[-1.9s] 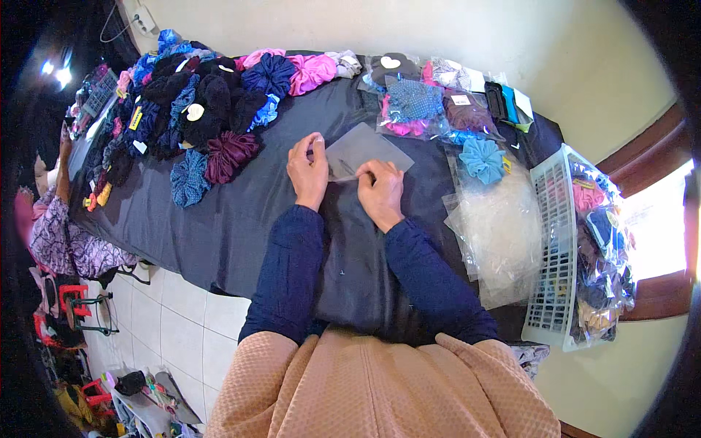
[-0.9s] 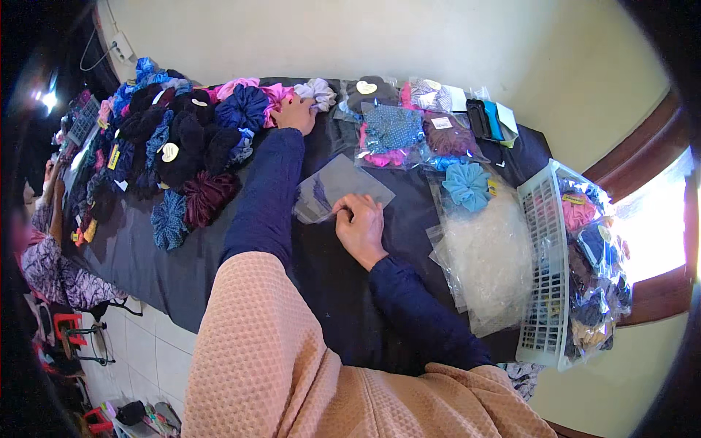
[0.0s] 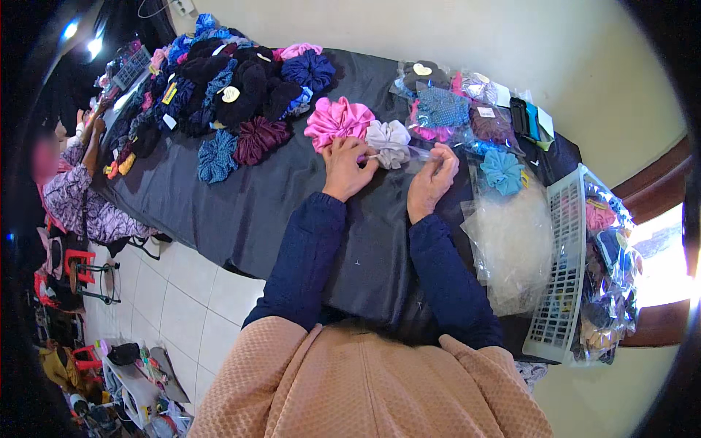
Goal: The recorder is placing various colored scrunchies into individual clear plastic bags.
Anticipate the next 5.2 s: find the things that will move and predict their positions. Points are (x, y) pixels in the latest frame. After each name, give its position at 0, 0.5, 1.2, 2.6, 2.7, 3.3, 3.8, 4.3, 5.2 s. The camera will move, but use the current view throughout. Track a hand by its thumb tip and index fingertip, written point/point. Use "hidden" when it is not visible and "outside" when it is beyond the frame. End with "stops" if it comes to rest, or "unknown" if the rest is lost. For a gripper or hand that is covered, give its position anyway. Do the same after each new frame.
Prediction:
clear plastic bag with white label: (403, 157) (369, 168) (369, 124) (358, 126) (357, 125) (358, 121) (362, 136) (351, 117) (352, 124)
light grey scrunchie: (388, 142) (361, 125) (361, 125) (380, 141) (380, 141) (380, 155) (381, 157) (390, 148) (396, 153)
large pink satin scrunchie: (338, 123) (316, 121) stops
left hand: (375, 163)/(371, 154) (354, 142)/(351, 133) (354, 141)/(362, 139) (336, 126)/(342, 124) (327, 126)/(333, 122) (335, 132)/(333, 124) (354, 143)/(355, 133) (328, 130)/(330, 121) (331, 127)/(331, 124)
right hand: (431, 159)/(433, 154) (401, 163)/(402, 165) (418, 152)/(421, 136) (390, 165)/(394, 143) (384, 168)/(386, 152) (375, 174)/(381, 147) (369, 177)/(384, 146) (393, 164)/(396, 141) (413, 152)/(409, 141)

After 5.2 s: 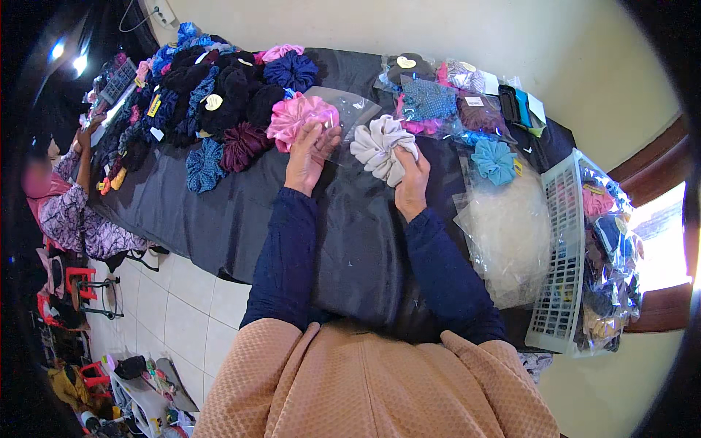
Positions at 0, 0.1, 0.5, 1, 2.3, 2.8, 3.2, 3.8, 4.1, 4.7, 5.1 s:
clear plastic bag with white label: (337, 123) (337, 123) (337, 122) (350, 110) (316, 112) (337, 110) (346, 114) (354, 122) (352, 120) (353, 126) (352, 121)
light grey scrunchie: (383, 149) (376, 152) (377, 153) (371, 151) (389, 147) (384, 150) (384, 150) (372, 155) (372, 158) (369, 160) (368, 150)
left hand: (316, 127)/(316, 124) (316, 128)/(316, 124) (317, 128)/(317, 123) (336, 137)/(340, 131) (304, 122)/(315, 113) (319, 123)/(334, 117) (328, 126)/(344, 121) (348, 138)/(359, 128) (352, 143)/(358, 127) (366, 159)/(367, 140) (361, 149)/(359, 129)
right hand: (400, 147)/(396, 136) (396, 146)/(389, 136) (396, 148)/(382, 139) (386, 148)/(375, 139) (404, 143)/(399, 136) (402, 142)/(394, 136) (404, 141)/(398, 134) (387, 146)/(380, 140) (385, 147)/(379, 141) (387, 150)/(384, 138) (383, 153)/(388, 132)

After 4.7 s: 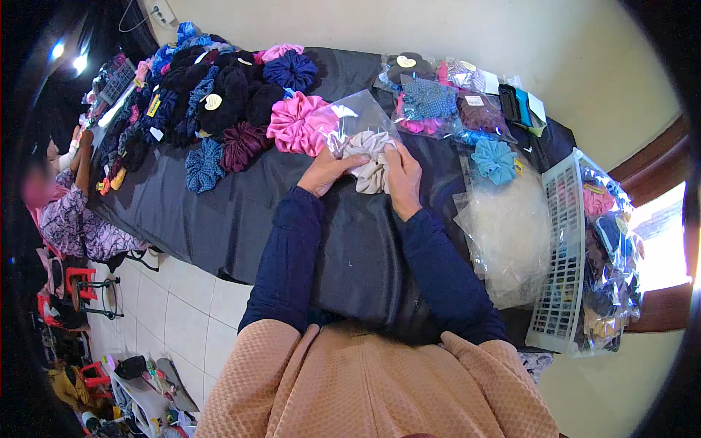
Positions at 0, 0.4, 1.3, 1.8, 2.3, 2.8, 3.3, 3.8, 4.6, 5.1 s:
clear plastic bag with white label: (354, 126) (352, 120) (354, 117) (354, 116) (342, 119) (349, 130) (350, 130) (351, 132) (375, 129) (386, 125)
light grey scrunchie: (369, 160) (369, 150) (362, 146) (362, 143) (347, 126) (353, 124) (342, 129) (340, 129) (365, 129) (376, 134)
left hand: (367, 158)/(367, 140) (361, 148)/(359, 128) (360, 150)/(361, 134) (361, 148)/(362, 135) (336, 131)/(338, 124) (355, 143)/(359, 139) (325, 122)/(344, 120) (342, 136)/(353, 128) (338, 144)/(346, 125) (356, 155)/(363, 129)
right hand: (387, 150)/(384, 137) (383, 152)/(388, 132) (374, 158)/(382, 136) (379, 158)/(389, 138) (368, 164)/(368, 148) (355, 175)/(364, 148) (364, 165)/(363, 152) (355, 176)/(355, 154) (400, 148)/(417, 128) (403, 146)/(399, 135)

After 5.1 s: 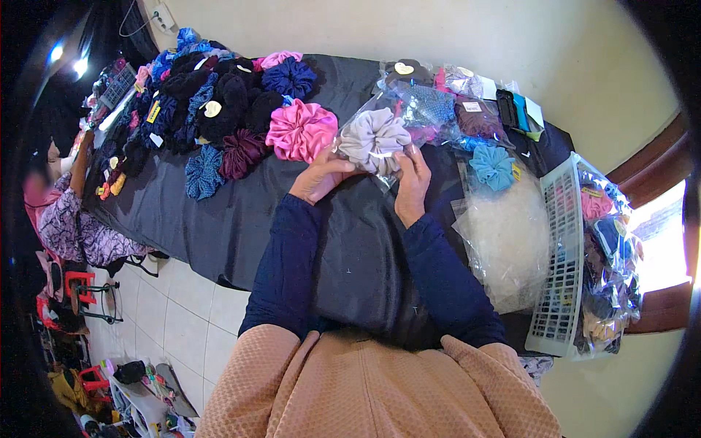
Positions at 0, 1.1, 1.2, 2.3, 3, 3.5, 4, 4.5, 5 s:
clear plastic bag with white label: (383, 131) (361, 157) (361, 158) (365, 166) (364, 169) (363, 173) (366, 180) (368, 177) (366, 169)
light grey scrunchie: (373, 141) (360, 170) (360, 170) (364, 176) (364, 180) (363, 180) (366, 180) (368, 177) (366, 169)
left hand: (354, 162)/(360, 136) (337, 143)/(349, 139) (335, 141)/(348, 138) (338, 139)/(348, 143) (348, 151)/(347, 146) (341, 151)/(342, 145) (338, 155)/(339, 154) (345, 152)/(345, 158) (349, 153)/(346, 142)
right hand: (401, 152)/(397, 142) (393, 155)/(388, 155) (393, 155)/(388, 156) (388, 154)/(387, 153) (391, 155)/(388, 149) (391, 154)/(388, 147) (394, 156)/(395, 157) (396, 156)/(397, 159) (402, 150)/(397, 142)

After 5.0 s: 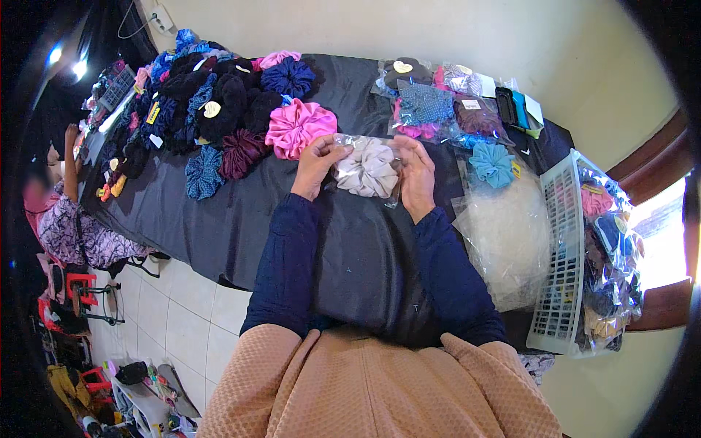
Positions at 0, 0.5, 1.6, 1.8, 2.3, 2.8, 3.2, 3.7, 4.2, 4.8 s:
clear plastic bag with white label: (367, 168) (364, 163) (360, 162) (361, 161) (363, 159) (359, 140) (363, 137) (350, 130) (372, 135) (371, 128)
light grey scrunchie: (367, 168) (363, 163) (359, 162) (359, 161) (363, 161) (360, 139) (363, 137) (347, 129) (372, 135) (371, 128)
left hand: (349, 152)/(346, 141) (339, 144)/(338, 137) (332, 141)/(335, 137) (333, 140)/(334, 135) (333, 143)/(336, 140) (327, 138)/(330, 132) (311, 132)/(330, 133) (319, 134)/(326, 129) (345, 143)/(348, 133) (339, 143)/(344, 136)
right hand: (403, 148)/(397, 140) (388, 153)/(385, 141) (389, 156)/(385, 151) (387, 154)/(386, 149) (389, 155)/(386, 148) (392, 154)/(386, 147) (391, 162)/(381, 156) (396, 151)/(398, 133) (393, 150)/(395, 135) (408, 144)/(413, 129)

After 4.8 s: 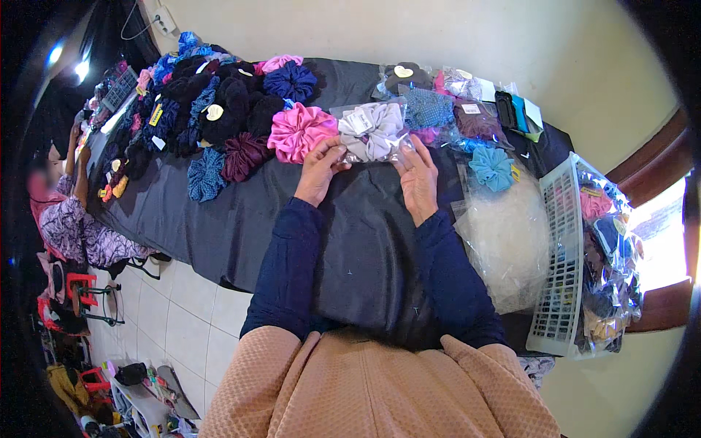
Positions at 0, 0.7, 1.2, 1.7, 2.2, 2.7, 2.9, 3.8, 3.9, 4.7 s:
clear plastic bag with white label: (371, 132) (389, 106) (422, 68) stops
light grey scrunchie: (371, 132) (389, 106) (422, 67) stops
clear plastic bag: hidden hidden hidden hidden hidden hidden (507, 235) (523, 235) (542, 205) (366, 158)
right hand: (408, 148)/(413, 134) (411, 124)/(415, 109) (439, 76)/(437, 73) (433, 76)/(443, 70) (423, 99)/(428, 89) (511, 210)/(517, 207) (504, 226)/(509, 220) (530, 220)/(531, 217) (533, 197)/(535, 193) (388, 154)/(396, 137)

